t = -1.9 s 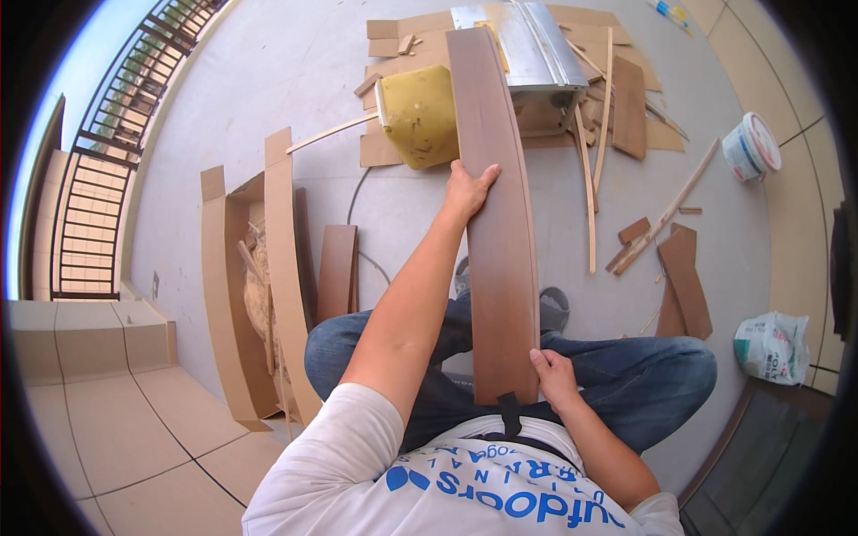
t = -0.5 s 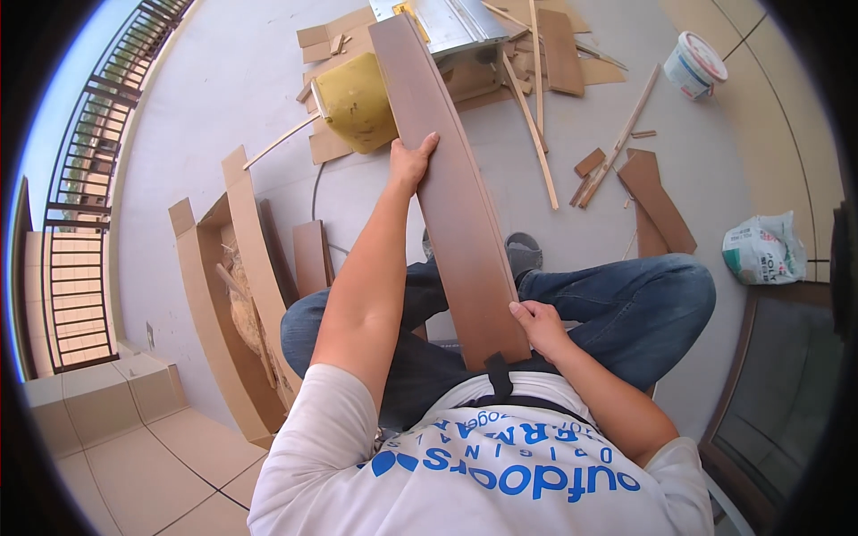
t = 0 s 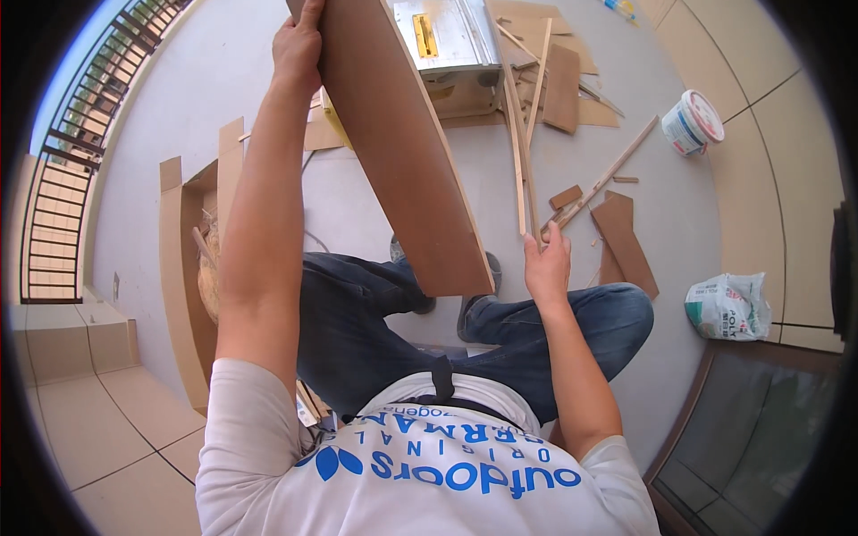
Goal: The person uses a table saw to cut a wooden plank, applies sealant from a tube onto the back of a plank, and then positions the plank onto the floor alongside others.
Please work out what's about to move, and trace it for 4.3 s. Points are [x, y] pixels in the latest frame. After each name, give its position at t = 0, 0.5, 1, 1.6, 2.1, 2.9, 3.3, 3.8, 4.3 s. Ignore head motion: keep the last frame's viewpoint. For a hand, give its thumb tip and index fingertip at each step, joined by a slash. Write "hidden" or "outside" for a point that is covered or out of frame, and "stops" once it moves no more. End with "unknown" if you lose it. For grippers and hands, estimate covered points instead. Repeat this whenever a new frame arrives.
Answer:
long brown wooden floor plank with a cut edge: [382, 114] [304, 157] [325, 108] [302, 87] [308, 76] outside outside hidden hidden
left hand: outside/[323, 15] [215, 142]/[238, 120] [280, 86]/[291, 90] [252, 79]/[265, 95] [301, 63]/[307, 89] outside outside unknown
right hand: [527, 239]/[541, 230] [592, 277]/[598, 255] [566, 216]/[560, 209] [561, 196]/[574, 197] outside outside outside unknown

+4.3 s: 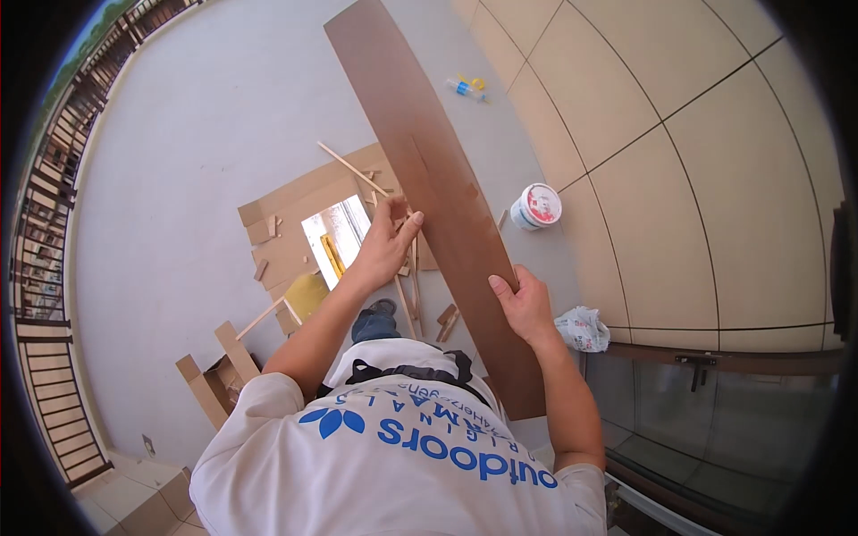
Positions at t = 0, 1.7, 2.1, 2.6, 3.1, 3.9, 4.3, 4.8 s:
long brown wooden floor plank with a cut edge: [445, 194] [444, 462] [466, 481] [501, 490] [531, 519] outside outside outside
left hand: [423, 214]/[417, 198] [400, 249]/[384, 254] [498, 337]/[486, 323] [566, 362]/[561, 360] [629, 415]/[626, 414] [617, 473]/[615, 471] [607, 508]/[604, 507] [609, 527]/[606, 527]
right hand: [494, 277]/[502, 276] [409, 479]/[396, 486] [448, 492]/[433, 496] [486, 494]/[469, 498] [529, 517]/[518, 516] outside outside outside

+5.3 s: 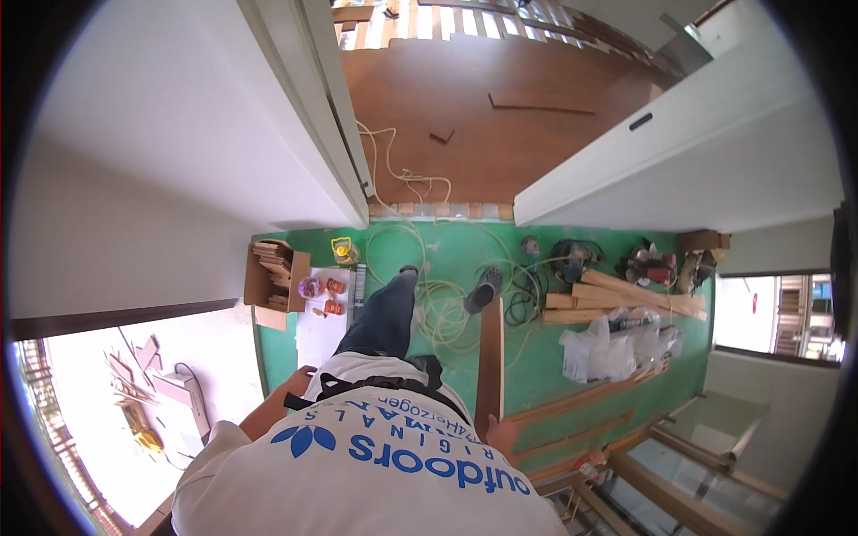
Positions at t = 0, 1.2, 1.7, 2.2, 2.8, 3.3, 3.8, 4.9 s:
long brown wooden floor plank with a cut edge: [491, 382] [534, 199] hidden hidden hidden outside outside outside
left hand: [323, 377]/[320, 372] [395, 225]/[390, 224] [412, 110]/[409, 114] outside [391, 67]/[389, 75] outside/[349, 2] [364, 16]/[364, 21] [267, 18]/[269, 20]
right hand: [490, 415]/[499, 424] [549, 221]/[559, 237] unknown

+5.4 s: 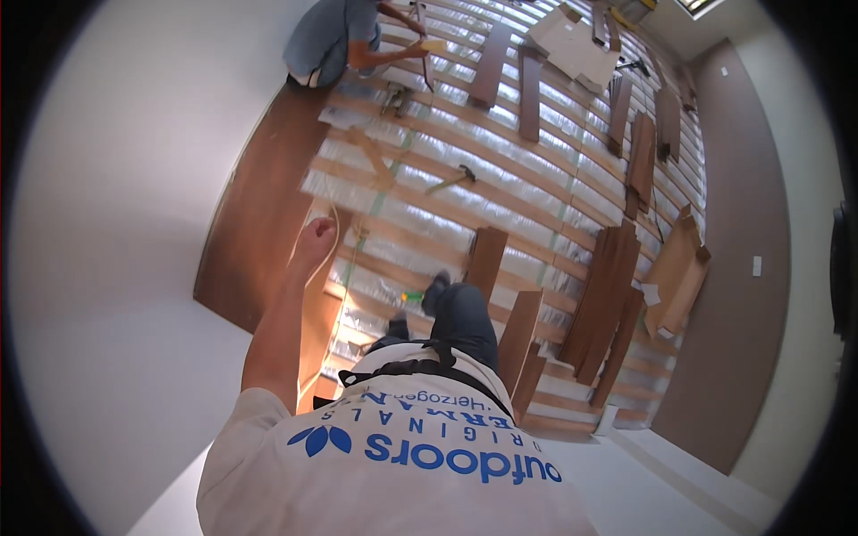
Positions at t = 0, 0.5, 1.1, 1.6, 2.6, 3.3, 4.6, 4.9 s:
long brown wooden floor plank with a cut edge: [513, 355] [566, 224] [583, 108] [569, 55] outside outside stops
left hand: [330, 233]/[329, 226] [364, 263]/[365, 265] [442, 28]/[439, 36] [445, 62]/[442, 64] outside outside stops
right hand: [501, 399]/[504, 407] [567, 247]/[571, 264] [588, 133]/[592, 150] [584, 67]/[591, 79] outside outside outside outside

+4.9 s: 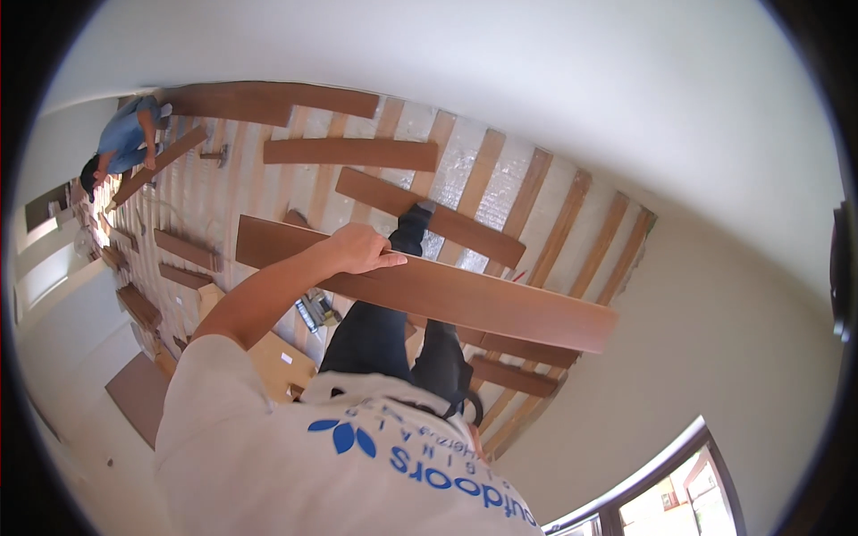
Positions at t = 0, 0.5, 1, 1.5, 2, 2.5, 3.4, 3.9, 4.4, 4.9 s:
long brown wooden floor plank with a cut edge: [429, 288] [470, 225] [466, 184] [472, 166] [465, 164] [467, 166] [464, 164] [457, 162] [449, 160] [442, 156]
left hand: [403, 260]/[378, 257] [476, 212]/[458, 206] [410, 138]/[403, 130] [409, 135]/[403, 137] [410, 138]/[403, 138] stops
right hand: [449, 416]/[447, 429] [513, 261]/[509, 252] [529, 226]/[526, 219] [521, 199]/[515, 201] [478, 145]/[489, 133] [475, 146]/[489, 138] [485, 144]/[491, 136] [487, 148]/[491, 137] [474, 135]/[474, 131] [444, 125]/[444, 114]

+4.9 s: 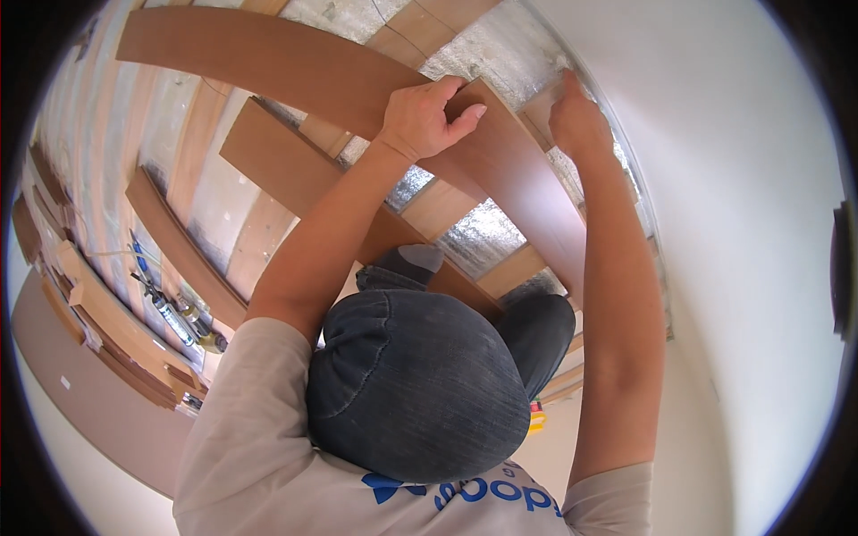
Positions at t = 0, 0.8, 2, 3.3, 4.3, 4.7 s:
long brown wooden floor plank with a cut edge: [536, 194] [537, 195] [561, 232] [547, 117] [581, 139] [581, 139]
long brown wooden floor plank: [315, 71] [315, 71] [315, 71] [315, 71] [266, 40] [232, 87]
left hand: [480, 109]/[462, 88] [480, 110]/[464, 89] [459, 90]/[447, 67] [420, 19]/[396, 2] [430, 134]/[497, 103] [330, 217]/[416, 191]
right hand: [564, 106]/[567, 79] [571, 111]/[559, 96] [565, 349]/[558, 351] [604, 253]/[637, 212] [557, 229]/[582, 202] [514, 211]/[523, 189]

